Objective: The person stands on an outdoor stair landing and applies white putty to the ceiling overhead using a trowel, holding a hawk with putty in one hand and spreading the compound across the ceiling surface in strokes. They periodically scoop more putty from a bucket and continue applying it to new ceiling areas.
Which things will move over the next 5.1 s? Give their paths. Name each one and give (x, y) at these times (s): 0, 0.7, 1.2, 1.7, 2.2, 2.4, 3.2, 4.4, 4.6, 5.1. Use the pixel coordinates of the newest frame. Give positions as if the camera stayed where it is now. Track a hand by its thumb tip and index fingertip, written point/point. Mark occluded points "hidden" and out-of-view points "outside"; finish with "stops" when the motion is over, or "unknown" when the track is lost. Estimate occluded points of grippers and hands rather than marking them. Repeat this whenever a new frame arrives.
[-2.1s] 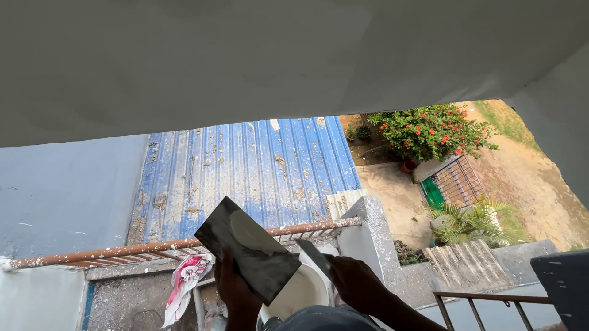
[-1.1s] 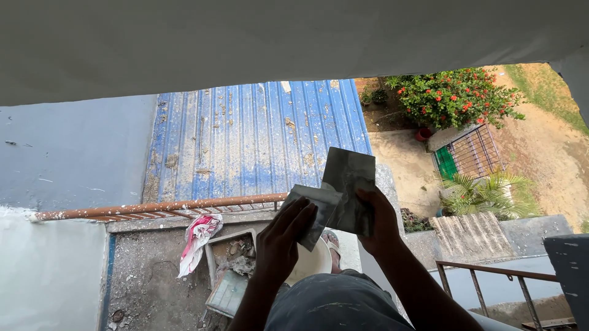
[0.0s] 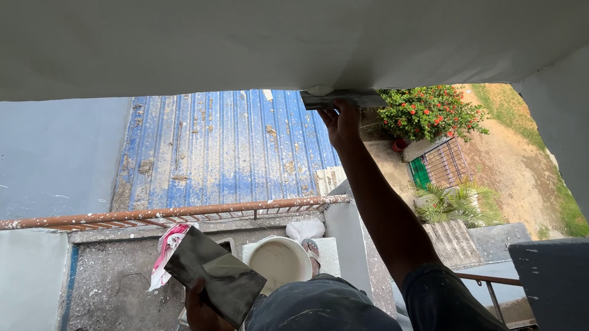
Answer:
wide rectangular steel putty blade: (215, 276) (229, 261) (236, 256) (244, 214) (298, 214) (289, 228) (270, 239) (207, 273) (209, 267) (221, 257)
long rectangular steel putty blade: (343, 98) (389, 21) outside (380, 119) (357, 265) (329, 241) (308, 211) (317, 82) (322, 61) outside
left hand: (199, 281)/(203, 268) (214, 266)/(219, 254) (219, 260)/(225, 249) (228, 218)/(231, 204) (273, 215)/(294, 205) (271, 228)/(290, 218) (265, 250)/(273, 230) (190, 286)/(188, 267) (194, 278)/(194, 260) (205, 265)/(201, 246)
right hand: (336, 99)/(337, 93) (376, 9)/(373, 10) outside unknown

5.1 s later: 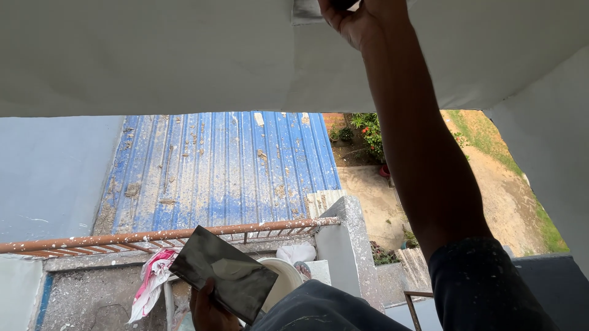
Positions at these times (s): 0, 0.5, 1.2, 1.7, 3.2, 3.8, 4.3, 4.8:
wide rectangular steel putty blade: (224, 274) (240, 255) (263, 261) (247, 276) (197, 289) (213, 277) (227, 247) (260, 251)
long rectangular steel putty blade: (345, 9) (321, 108) (293, 221) (291, 238) (289, 77) (306, 73) (333, 68) (288, 226)
left hand: (208, 282)/(205, 263) (220, 262)/(222, 243) (239, 266)/(249, 254) (242, 272)/(246, 260) (179, 305)/(178, 286) (198, 288)/(196, 270) (202, 254)/(210, 233) (236, 257)/(249, 248)

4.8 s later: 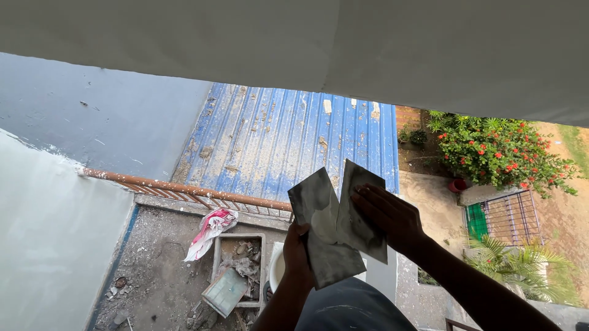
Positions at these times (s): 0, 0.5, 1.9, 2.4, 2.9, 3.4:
wide rectangular steel putty blade: (325, 228) (318, 238) (238, 253) (238, 253) (256, 242) (273, 224)
long rectangular steel putty blade: (362, 211) (374, 180) (341, 117) (354, 77) (377, 53) outside
left hand: (303, 226)/(315, 222) (294, 233)/(306, 224) (224, 265)/(223, 253) (223, 262)/(221, 248) (243, 252)/(242, 241) (252, 227)/(257, 213)
right hand: (368, 214)/(358, 198) (393, 187)/(388, 176) (337, 122)/(336, 121) (345, 67)/(347, 70) unknown

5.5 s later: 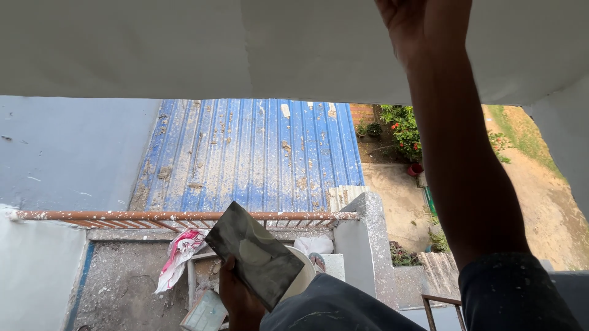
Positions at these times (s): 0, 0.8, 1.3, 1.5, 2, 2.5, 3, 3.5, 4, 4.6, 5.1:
wide rectangular steel putty blade: (255, 255) (256, 266) (247, 272) (226, 234) (207, 267) (188, 299) (198, 294) (206, 282) (210, 275) (269, 257) (240, 267)
long rectangular steel putty blade: hidden (322, 193) (293, 230) (324, 215) (299, 191) (267, 117) (270, 95) (284, 2) (292, 119) (301, 235) (288, 220)
left hand: (229, 260)/(240, 245) (245, 278)/(244, 277) (225, 274)/(235, 262) (221, 262)/(217, 257) (197, 295)/(205, 275) (186, 319)/(184, 313) (195, 312)/(187, 306) (203, 302)/(191, 293) (189, 292)/(180, 273) (242, 258)/(255, 244) (242, 270)/(242, 254)

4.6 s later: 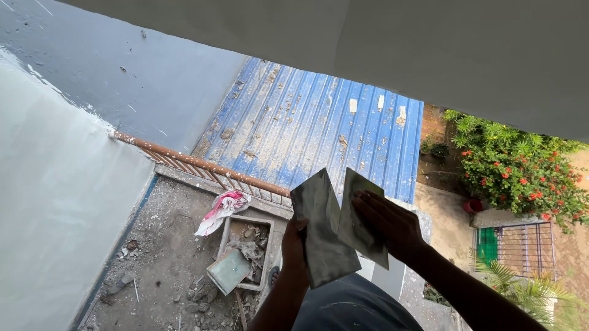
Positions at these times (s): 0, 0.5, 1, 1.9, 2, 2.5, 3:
wide rectangular steel putty blade: (324, 228) (305, 224) (222, 234) (223, 243) (224, 241) (227, 244) (273, 221)
long rectangular steel putty blade: (364, 217) (352, 201) (354, 144) (339, 49) (347, 32) (360, 89) (378, 165)
left hand: (301, 220)/(314, 214) (304, 227)/(310, 213) (226, 252)/(223, 254) (225, 260)/(215, 250) (226, 258)/(215, 248) (228, 257)/(214, 245) (253, 225)/(262, 211)
right hand: (370, 219)/(360, 203) (371, 202)/(362, 196) (352, 155)/(351, 150) (333, 36)/(335, 39) (339, 16)/(339, 22) outside (359, 175)/(373, 157)

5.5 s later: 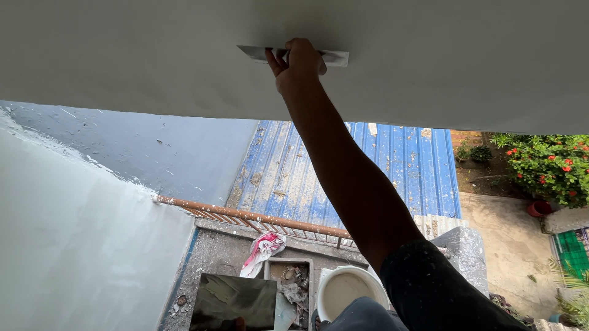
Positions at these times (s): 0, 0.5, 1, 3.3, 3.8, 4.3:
wide rectangular steel putty blade: hidden hidden (291, 279) hidden hidden (333, 243)
long rectangular steel putty blade: (294, 56) (325, 142) (350, 217) (396, 215) (392, 240) (387, 273)

